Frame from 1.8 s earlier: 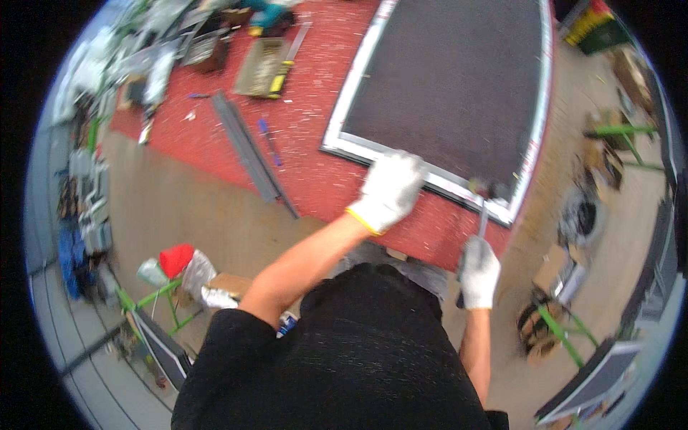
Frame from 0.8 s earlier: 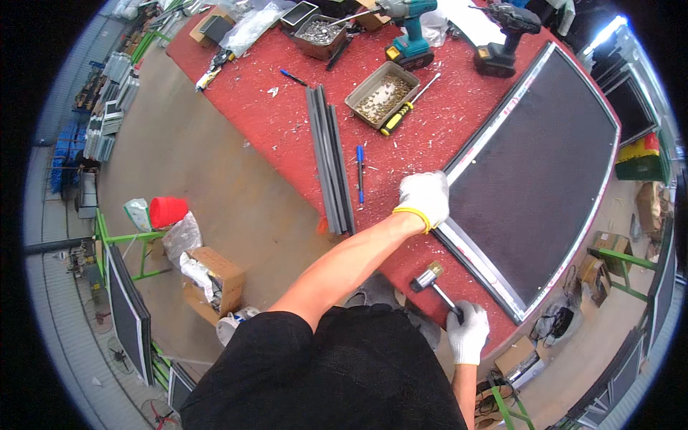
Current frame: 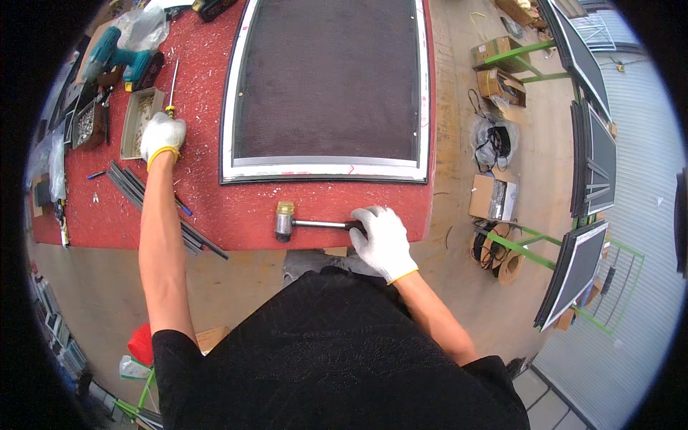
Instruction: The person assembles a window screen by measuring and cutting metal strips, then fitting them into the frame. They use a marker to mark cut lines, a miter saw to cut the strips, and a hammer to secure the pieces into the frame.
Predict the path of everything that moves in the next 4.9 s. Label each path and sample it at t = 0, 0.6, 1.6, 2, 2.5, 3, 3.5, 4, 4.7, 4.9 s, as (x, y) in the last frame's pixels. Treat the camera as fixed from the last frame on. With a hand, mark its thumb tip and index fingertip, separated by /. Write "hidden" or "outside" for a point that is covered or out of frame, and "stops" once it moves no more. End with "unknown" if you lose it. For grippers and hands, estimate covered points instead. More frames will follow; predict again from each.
mallet with yellow head and black grip: (328, 225) (331, 233) (331, 233) (331, 233) (331, 233) (331, 233) (331, 233) (331, 233) (316, 245) (335, 202)
yellow and black screwdriver: (171, 107) (289, 197) (276, 91) (257, 100) (262, 100) (396, 93) (402, 102) (399, 105) (432, 65) (428, 34)
left hand: (174, 120)/(165, 124) (298, 214)/(306, 219) (269, 166)/(252, 185) (272, 168)/(255, 191) (268, 168)/(252, 192) (328, 169)/(318, 188) (380, 172)/(379, 188) (380, 172)/(379, 187) (347, 242)/(345, 254) (363, 200)/(369, 206)
right hand: (355, 229)/(355, 215) (383, 223)/(373, 216) (289, 81)/(270, 81) (269, 89)/(252, 93) (272, 89)/(257, 91) (401, 78)/(383, 87) (407, 90)/(392, 97) (405, 93)/(392, 99) (446, 65)/(438, 66) (442, 38)/(434, 40)

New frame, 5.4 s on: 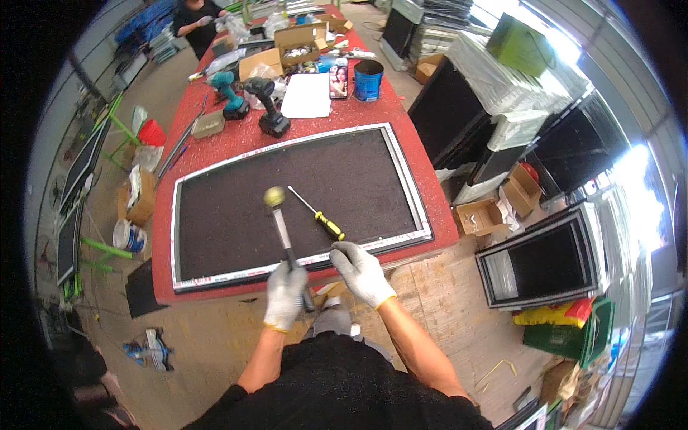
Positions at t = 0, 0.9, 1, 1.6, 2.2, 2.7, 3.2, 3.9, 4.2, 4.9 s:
mallet with yellow head and black grip: (285, 239) (472, 195) (470, 184) (454, 150) (397, 137) (397, 148) (405, 174) (420, 184) (410, 165) (350, 159)
left hand: (301, 270)/(301, 272) (401, 187)/(392, 188) (399, 186)/(394, 189) (408, 182)/(400, 181) (396, 162)/(388, 158) (403, 188)/(398, 186) (424, 237)/(414, 235) (429, 258)/(423, 268) (413, 232)/(413, 247) (410, 267)/(408, 271)
right hand: (334, 256)/(338, 246) (470, 202)/(472, 211) (471, 192)/(472, 198) (458, 155)/(463, 163) (402, 138)/(407, 137) (406, 147)/(409, 146) (413, 173)/(415, 168) (432, 185)/(437, 184) (427, 170)/(425, 172) (358, 165)/(348, 152)

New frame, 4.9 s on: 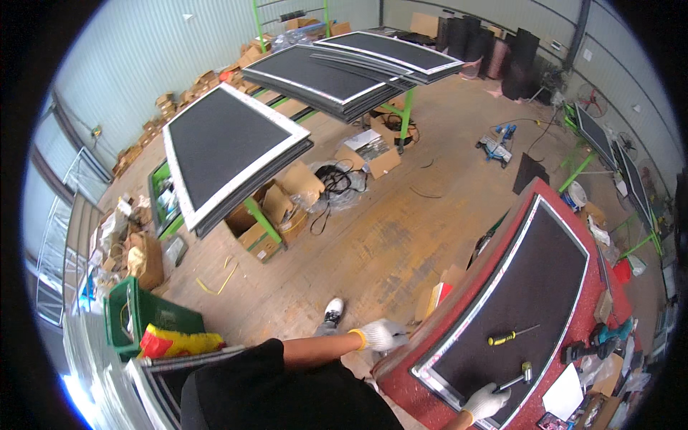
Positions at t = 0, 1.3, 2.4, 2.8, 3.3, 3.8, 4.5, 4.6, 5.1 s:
long gray metal strip: (363, 56) (363, 56) (368, 67) (367, 72) (370, 71) (367, 69) (488, 94) (520, 146) (551, 286)
long gray metal strip: (363, 55) (363, 55) (363, 55) (371, 61) (373, 58) (370, 58) (490, 88) (522, 152) (547, 300)
left hand: (407, 340)/(401, 338) (357, 177)/(356, 187) (365, 185)/(363, 194) (368, 182)/(366, 191) (370, 183)/(365, 192) (371, 181)/(368, 191) (376, 180)/(373, 184) (382, 181)/(378, 184) (427, 217)/(422, 218)
right hand: (498, 386)/(511, 388) (406, 91)/(408, 90) (404, 90)/(411, 91) (407, 84)/(408, 83) (408, 73)/(413, 77) (397, 89)/(399, 89) (477, 140)/(482, 142) (491, 204)/(495, 210) (492, 334)/(492, 341)

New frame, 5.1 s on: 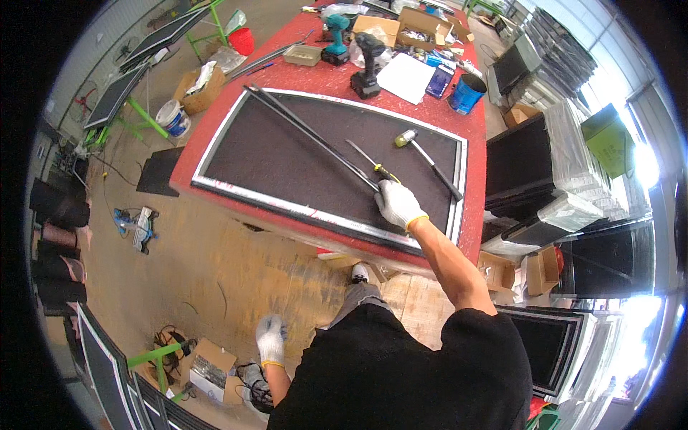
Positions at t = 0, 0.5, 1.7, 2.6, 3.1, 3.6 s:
long gray metal strip: (317, 143) (314, 123) (315, 195) (312, 207) (314, 235) (306, 255)
left hand: (275, 314)/(277, 318) (294, 225)/(294, 229) (248, 182)/(241, 178) (265, 198)/(256, 193) (262, 211)/(256, 207) (257, 217)/(252, 213)
right hand: (377, 194)/(382, 190) (375, 190)/(380, 187) (334, 208)/(337, 200) (350, 223)/(355, 218) (457, 87)/(463, 82) (452, 77)/(456, 77)

